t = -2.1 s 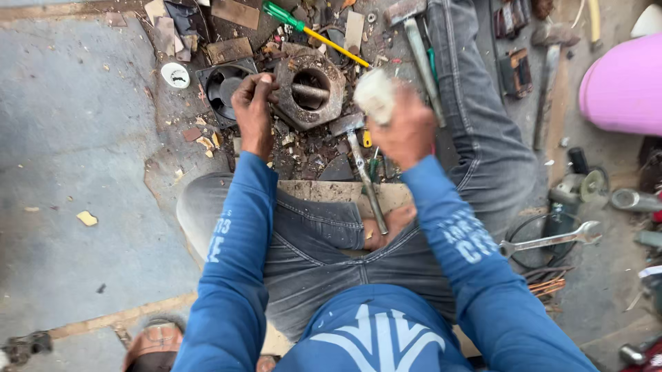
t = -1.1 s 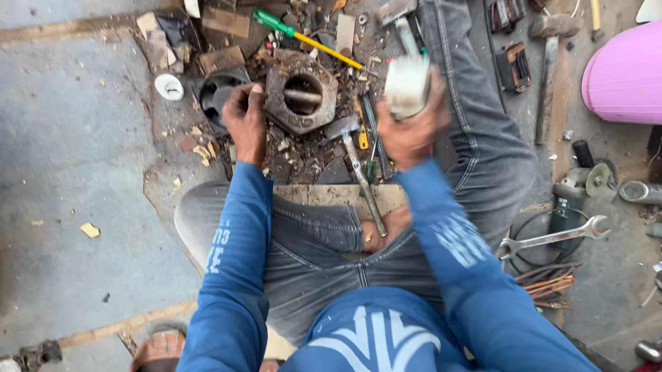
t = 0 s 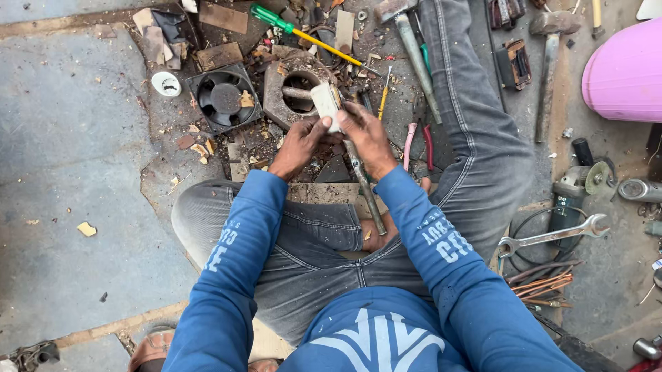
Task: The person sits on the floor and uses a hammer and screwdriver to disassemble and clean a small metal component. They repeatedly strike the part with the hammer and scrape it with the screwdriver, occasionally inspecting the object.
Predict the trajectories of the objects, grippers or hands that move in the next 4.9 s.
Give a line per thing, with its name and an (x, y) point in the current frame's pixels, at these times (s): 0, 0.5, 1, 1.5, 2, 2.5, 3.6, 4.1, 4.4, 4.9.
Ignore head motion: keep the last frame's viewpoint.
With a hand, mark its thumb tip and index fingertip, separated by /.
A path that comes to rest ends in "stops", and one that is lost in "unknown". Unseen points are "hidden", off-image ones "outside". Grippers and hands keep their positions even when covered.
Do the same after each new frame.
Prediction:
small white-cased metal component with copper coil: (327, 105) (317, 115) (290, 109) (277, 111) (264, 108) (262, 112) (255, 107) (265, 119) (255, 115) (242, 115)
long screwdriver with dark green handle and yellow sleeve: (381, 116) (381, 116) (381, 116) (401, 116) (316, 190) (315, 187) (312, 186) (331, 178) (314, 187) (306, 180)
left hand: (328, 120)/(336, 126) (283, 102)/(318, 93) (263, 91)/(294, 91) (238, 90)/(281, 91) (229, 94)/(262, 89) (229, 96)/(263, 94) (228, 96)/(253, 93) (240, 101)/(270, 102) (221, 102)/(253, 99) (209, 110)/(227, 92)
right hand: (336, 120)/(347, 101) (306, 133)/(329, 103) (365, 157)/(378, 162) (388, 147)/(381, 150) (350, 224)/(343, 196) (352, 222)/(343, 196) (343, 232)/(334, 206) (377, 213)/(358, 192) (348, 230)/(336, 208) (339, 221)/(327, 197)

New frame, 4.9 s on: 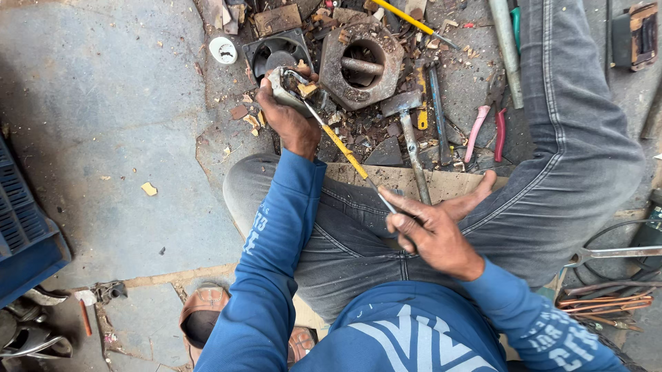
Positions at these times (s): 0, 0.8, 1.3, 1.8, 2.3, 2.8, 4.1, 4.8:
small white-cased metal component with copper coil: (297, 90) (308, 97) (306, 96) (300, 86) (307, 91) (309, 93) (311, 101) (311, 100)
long screwdriver with dark green handle and yellow sleeve: (365, 177) (380, 181) (385, 184) (387, 172) (399, 175) (399, 168) (382, 170) (379, 173)
left hand: (265, 83)/(284, 64) (273, 78)/(304, 75) (284, 91)/(309, 81) (259, 77)/(284, 60) (265, 73)/(304, 48) (273, 70)/(317, 51) (273, 76)/(311, 76) (277, 77)/(315, 60)
right hand: (392, 219)/(381, 189) (415, 226)/(398, 194) (419, 225)/(403, 195) (404, 221)/(399, 189) (451, 222)/(420, 185) (447, 211)/(424, 176) (406, 215)/(399, 181) (399, 219)/(392, 186)

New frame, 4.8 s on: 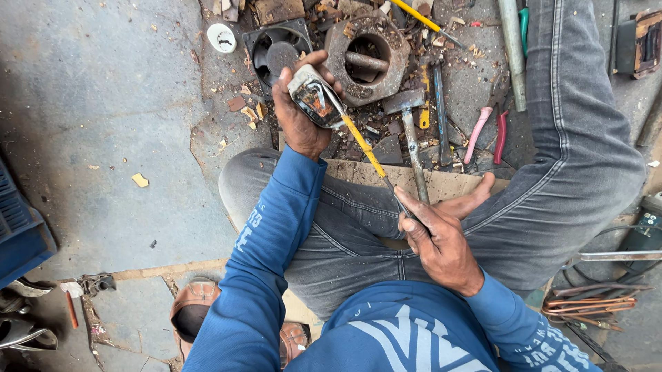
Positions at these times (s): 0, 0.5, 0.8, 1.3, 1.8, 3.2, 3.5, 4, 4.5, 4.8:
small white-cased metal component with copper coil: (316, 97) (308, 95) (309, 96) (315, 98) (319, 101) (327, 98) (327, 82) (369, 84) (366, 92) (373, 83)
long screwdriver with dark green handle and yellow sleeve: (384, 176) (386, 169) (392, 175) (412, 173) (419, 184) (418, 196) (473, 168) (505, 101) (494, 108) (483, 110)
left hand: (281, 71)/(321, 55) (272, 77)/(312, 59) (274, 78)/(315, 59) (283, 74)/(325, 66) (290, 79)/(333, 71) (296, 70)/(339, 79) (333, 73)/(305, 54) (386, 109)/(363, 56) (368, 115)/(352, 80) (372, 106)/(357, 65)
right hand: (402, 223)/(397, 189) (400, 218)/(393, 186) (423, 219)/(400, 194) (412, 218)/(401, 184) (430, 227)/(404, 200) (410, 220)/(393, 189) (435, 195)/(446, 161) (469, 137)/(483, 125) (461, 142)/(476, 130) (452, 139)/(462, 129)

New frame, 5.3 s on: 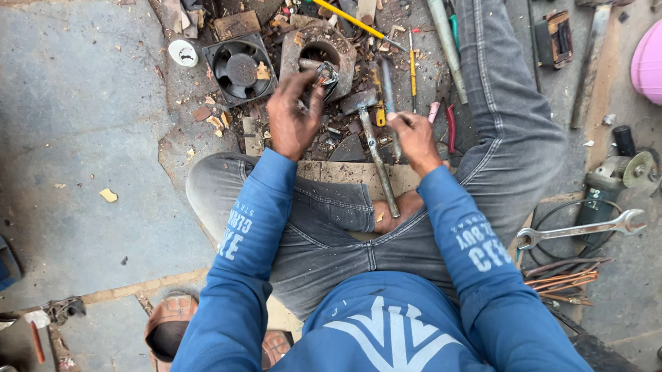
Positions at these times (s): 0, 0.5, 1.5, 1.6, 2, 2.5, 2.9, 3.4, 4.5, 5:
dark steel chisel with mushroomed head: (391, 106) (287, 37) (314, 54) (320, 56) (331, 66) (341, 55) (341, 51) (334, 47) (293, 46) (304, 41)
small hammer with metal pipe handle: (373, 146) (373, 146) (372, 146) (375, 143) (401, 135) (436, 100) (435, 80) (451, 75) (457, 92) (440, 101)
left hand: (322, 86)/(317, 68) (315, 54)/(312, 36) (338, 70)/(337, 56) (339, 72)/(339, 56) (345, 74)/(342, 48) (353, 67)/(347, 40) (347, 60)/(344, 30) (341, 55)/(334, 24) (320, 57)/(307, 29) (331, 52)/(317, 32)
right hand: (389, 119)/(388, 124) (379, 90)/(384, 77) (364, 158)/(368, 158) (362, 152)/(367, 156) (386, 154)/(392, 156) (423, 144)/(450, 94) (430, 138)/(457, 80) (443, 132)/(473, 68) (444, 140)/(470, 82) (431, 144)/(452, 90)

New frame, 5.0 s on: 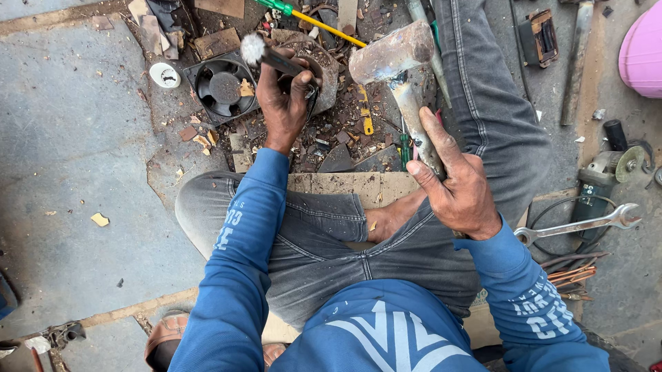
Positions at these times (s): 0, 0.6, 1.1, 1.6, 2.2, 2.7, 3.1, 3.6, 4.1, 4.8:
dark steel chisel with mushroomed head: (280, 63) (287, 58) (299, 44) (293, 48) (250, 51) (324, 67) (337, 79) (340, 46) (333, 69) (349, 83)
small hammer with metal pipe handle: (416, 122) (412, 124) (409, 130) (422, 129) (446, 146) (435, 138) (437, 139) (431, 141) stops
left hand: (308, 73)/(294, 53) (317, 69)/(294, 49) (323, 64)/(305, 37) (314, 60)/(304, 44) (291, 68)/(282, 73) (321, 109)/(306, 90) (345, 116)/(318, 93) (359, 56)/(354, 59) (362, 68)/(353, 80) (378, 84)/(365, 94)
right hand: (409, 165)/(427, 111) (410, 169)/(424, 115) (409, 174)/(421, 121) (420, 173)/(435, 121) (443, 176)/(455, 130) (428, 159)/(441, 117) (426, 156)/(443, 116) (421, 160)/(436, 119) stops

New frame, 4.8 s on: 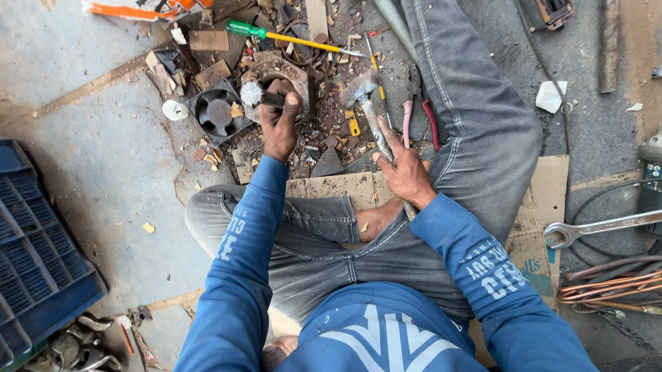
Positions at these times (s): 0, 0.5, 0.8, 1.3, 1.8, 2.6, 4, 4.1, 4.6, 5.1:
dark steel chisel with mushroomed head: (269, 99) (260, 92) (274, 98) (283, 94) (305, 82) (299, 87) (270, 66) (272, 69) (309, 95) (310, 99)
small hammer with metal pipe handle: (381, 139) (383, 137) (382, 138) (382, 140) (394, 122) (458, 169) (380, 143) (384, 149) (402, 153) (332, 134)
left hand: (293, 96)/(295, 105) (284, 92)/(287, 101) (299, 96)/(298, 105) (311, 106)/(301, 101) (307, 104)/(308, 91) (301, 103)/(299, 90) (284, 93)/(292, 85) (285, 95)/(291, 85) (314, 114)/(305, 97) (313, 109)/(310, 90)
right hand: (376, 158)/(383, 116) (377, 156)/(384, 114) (378, 157)/(385, 117) (378, 159)/(384, 118) (401, 166)/(412, 115) (422, 154)/(498, 61) (385, 179)/(392, 131) (388, 183)/(395, 134) (404, 186)/(414, 138) (350, 172)/(337, 120)

